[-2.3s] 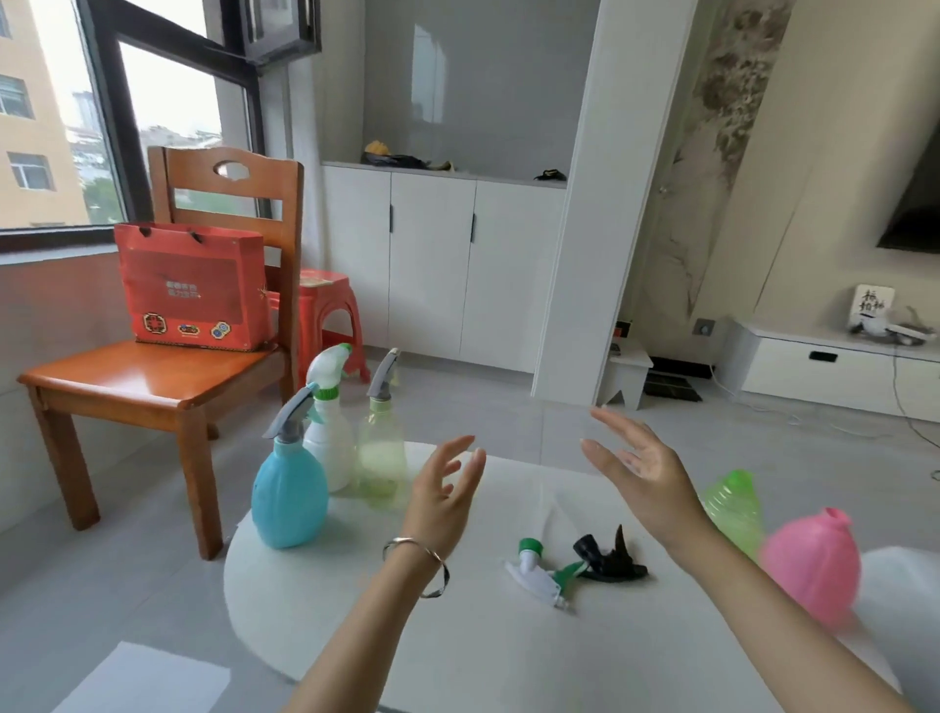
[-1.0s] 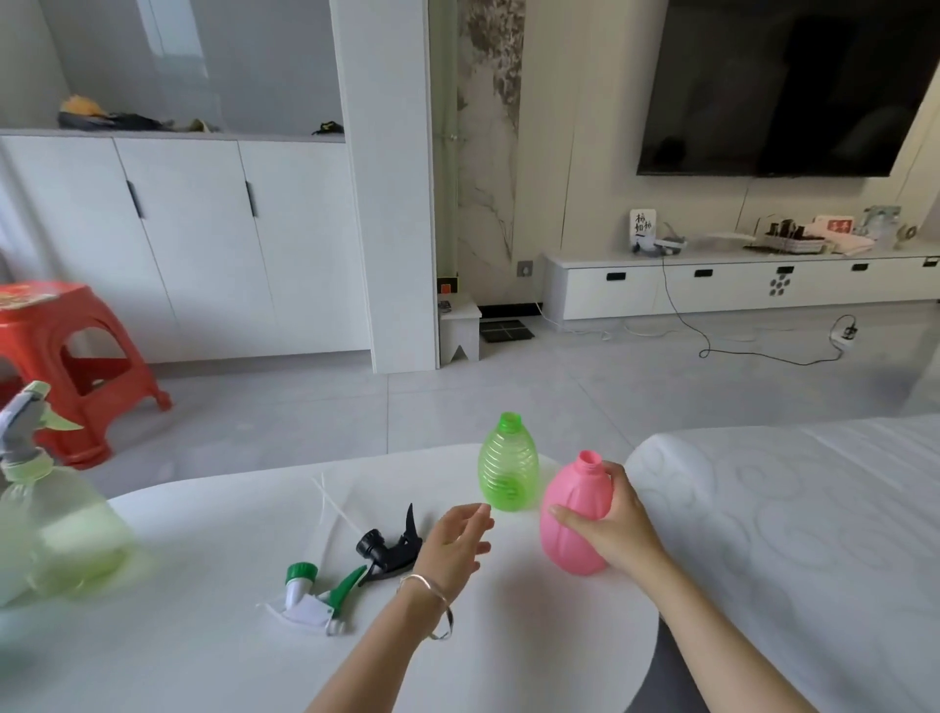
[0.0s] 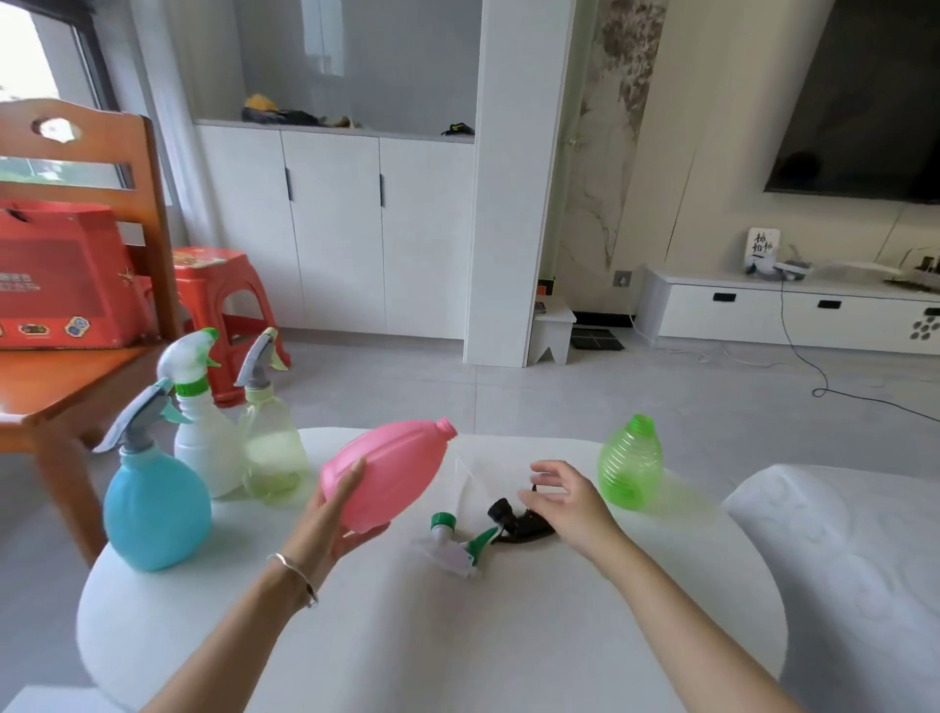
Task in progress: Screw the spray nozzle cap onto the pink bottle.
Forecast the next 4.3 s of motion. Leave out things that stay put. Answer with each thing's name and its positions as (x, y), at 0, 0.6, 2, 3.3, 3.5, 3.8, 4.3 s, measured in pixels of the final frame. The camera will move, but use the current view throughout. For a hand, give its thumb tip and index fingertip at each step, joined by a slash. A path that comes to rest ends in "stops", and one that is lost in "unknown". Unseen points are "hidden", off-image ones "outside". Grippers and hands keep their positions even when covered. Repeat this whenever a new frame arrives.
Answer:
pink bottle: (386, 473) (361, 479) (388, 513) (405, 506) (392, 517) (398, 519) (408, 514)
black spray nozzle: (519, 522) (522, 523) (499, 452) (520, 456) (508, 460) (515, 463) (521, 456)
left hand: (371, 462)/(366, 458) (341, 476)/(350, 474) (369, 508)/(389, 506) (384, 515)/(383, 474) (361, 490)/(403, 507) (390, 516)/(390, 482) (395, 512)/(401, 498)
right hand: (520, 492)/(530, 465) (521, 538)/(511, 494) (481, 464)/(478, 453) (476, 453)/(476, 457) (465, 461)/(464, 462) (470, 463)/(472, 462) (476, 456)/(479, 458)

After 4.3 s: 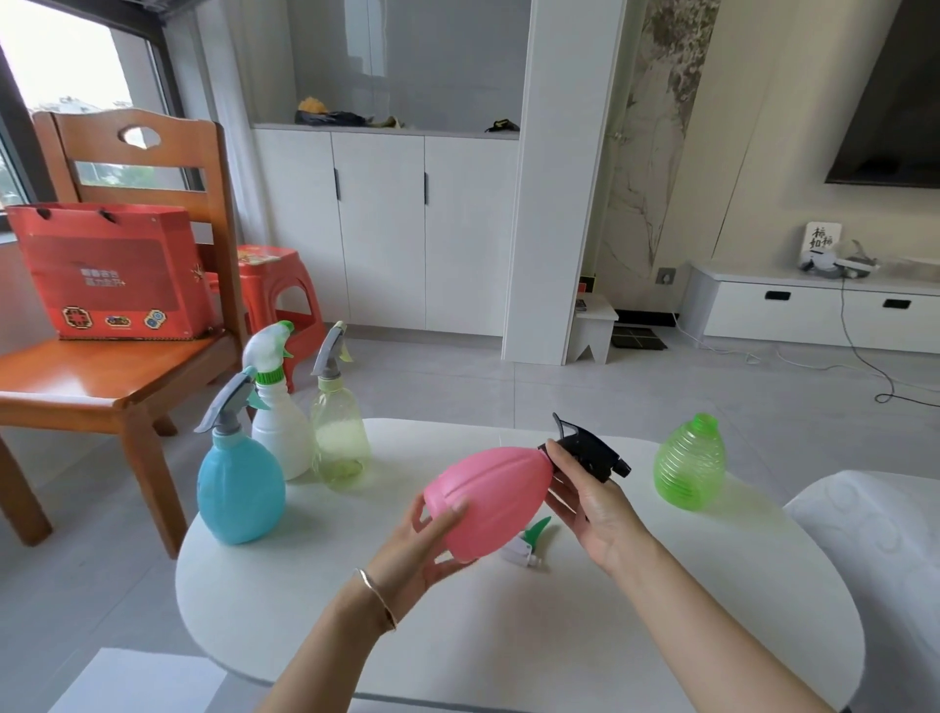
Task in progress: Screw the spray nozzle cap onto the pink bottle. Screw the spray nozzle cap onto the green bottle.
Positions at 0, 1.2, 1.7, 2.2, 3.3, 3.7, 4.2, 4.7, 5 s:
pink bottle: (489, 500) (456, 503) (372, 472) (360, 497) (327, 501) (325, 502) (310, 501) stops
black spray nozzle: (589, 450) (505, 410) (382, 374) (358, 404) (304, 415) stops
left hand: (469, 499)/(466, 487) (439, 507)/(448, 501) (332, 477)/(341, 441) (224, 454)/(202, 424) (243, 497)/(206, 471) (244, 497)/(205, 470) (215, 471)/(171, 434) (444, 429)/(418, 365) (571, 437)/(551, 390)
right hand: (543, 448)/(544, 451) (499, 440)/(507, 446) (345, 489)/(385, 450) (313, 534)/(358, 456) (281, 537)/(322, 457) (281, 537)/(321, 455) (331, 520)/(375, 439) (506, 456)/(523, 388) (628, 450)/(655, 388)

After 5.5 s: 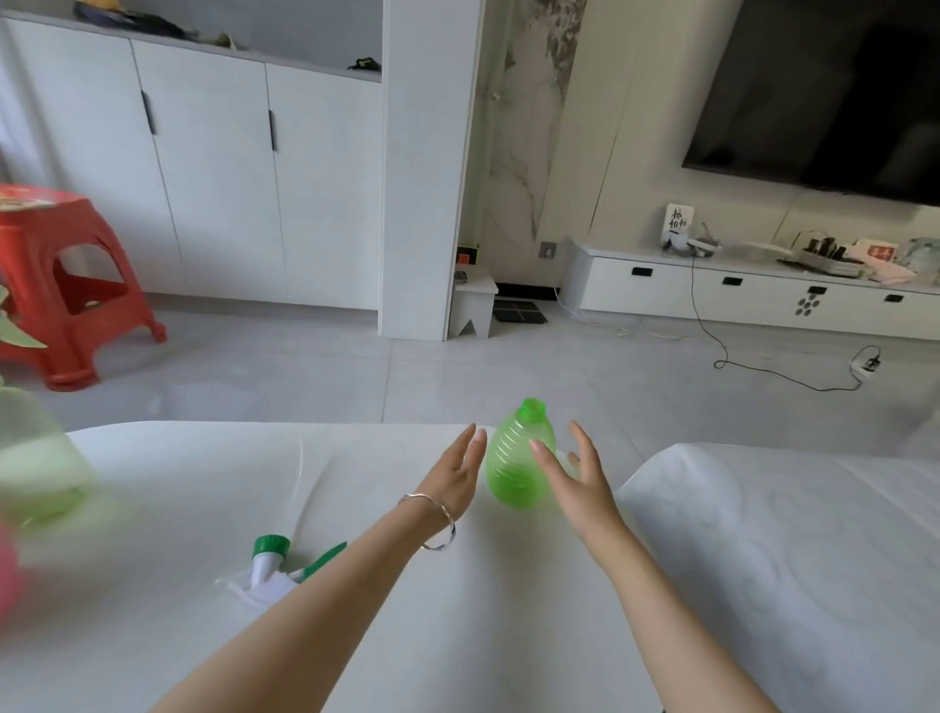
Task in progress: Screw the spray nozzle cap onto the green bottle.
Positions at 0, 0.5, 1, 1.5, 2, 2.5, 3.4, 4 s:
green ribbed bottle: (520, 456) (503, 442) (264, 465) (148, 538) (134, 528) (134, 524) (146, 545) (196, 560)
white and green spray nozzle: (276, 578) (276, 578) (276, 578) (276, 578) (265, 478) (371, 473) (406, 464) (307, 492)
left hand: (483, 434)/(475, 423) (485, 437)/(476, 418) (270, 523)/(235, 442) (146, 587)/(110, 515) (129, 571)/(86, 507) (131, 563)/(82, 521) (133, 613)/(107, 511) (98, 536)/(192, 568)
right hand: (530, 442)/(567, 417) (515, 440)/(524, 428) (348, 462)/(345, 453) (243, 621)/(265, 523) (253, 504)/(273, 458) (349, 442)/(348, 442) (371, 453)/(382, 450) (257, 502)/(273, 486)

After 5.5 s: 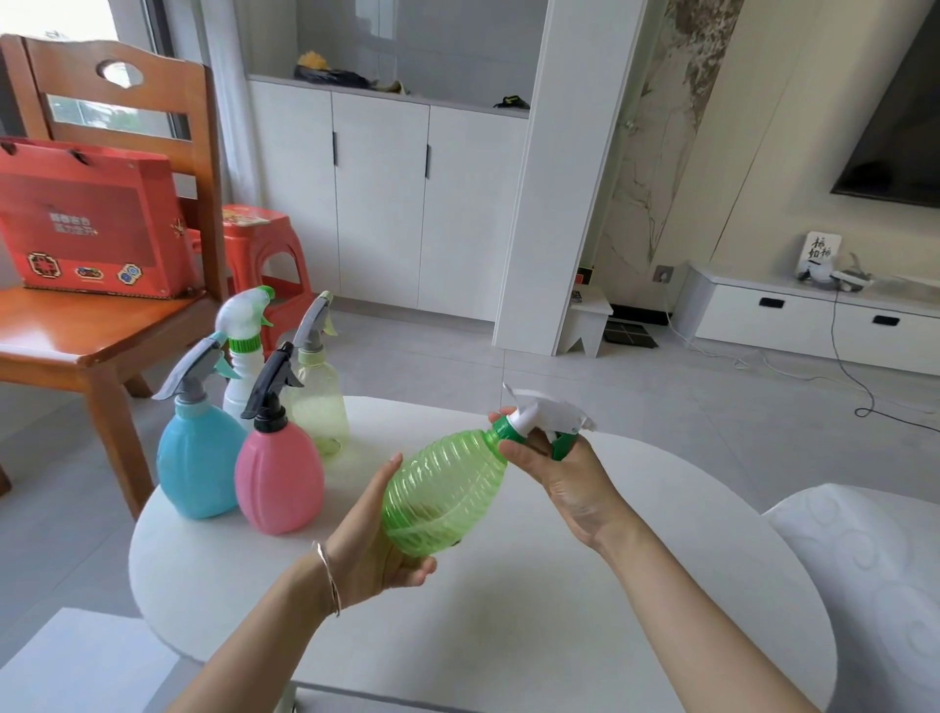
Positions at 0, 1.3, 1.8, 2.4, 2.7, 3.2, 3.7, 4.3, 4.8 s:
green ribbed bottle: (444, 490) (463, 471) (461, 474) (454, 484) (450, 525) (446, 510) (321, 425) (177, 520) (182, 541)
white and green spray nozzle: (540, 419) (561, 434) (561, 443) (552, 417) (524, 422) (522, 400) (314, 281) (161, 410) (196, 440)
left hand: (409, 456)/(454, 517) (471, 534)/(439, 434) (465, 507)/(427, 422) (433, 482)/(460, 472) (454, 490)/(486, 506) (455, 495)/(466, 463) (275, 413)/(306, 364) (176, 527)/(176, 461) (179, 542)/(175, 497)
right hand: (504, 446)/(499, 413) (520, 429)/(524, 422) (513, 439)/(520, 431) (519, 424)/(504, 407) (493, 440)/(477, 428) (491, 423)/(471, 407) (308, 454)/(354, 387) (174, 561)/(224, 478) (173, 569)/(216, 496)

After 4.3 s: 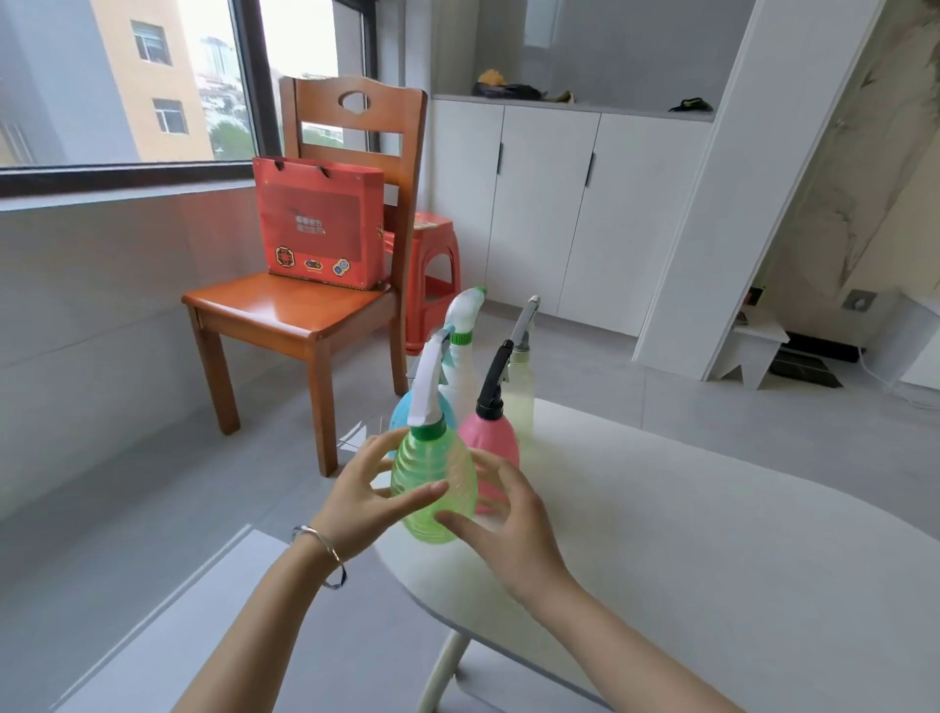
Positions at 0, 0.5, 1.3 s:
green ribbed bottle: (433, 482) (422, 500) (422, 492)
white and green spray nozzle: (429, 387) (438, 416) (436, 411)
left hand: (448, 489)/(428, 432) (427, 501)/(414, 462) (428, 494)/(410, 456)
right hand: (431, 517)/(461, 454) (416, 522)/(446, 467) (420, 515)/(446, 466)

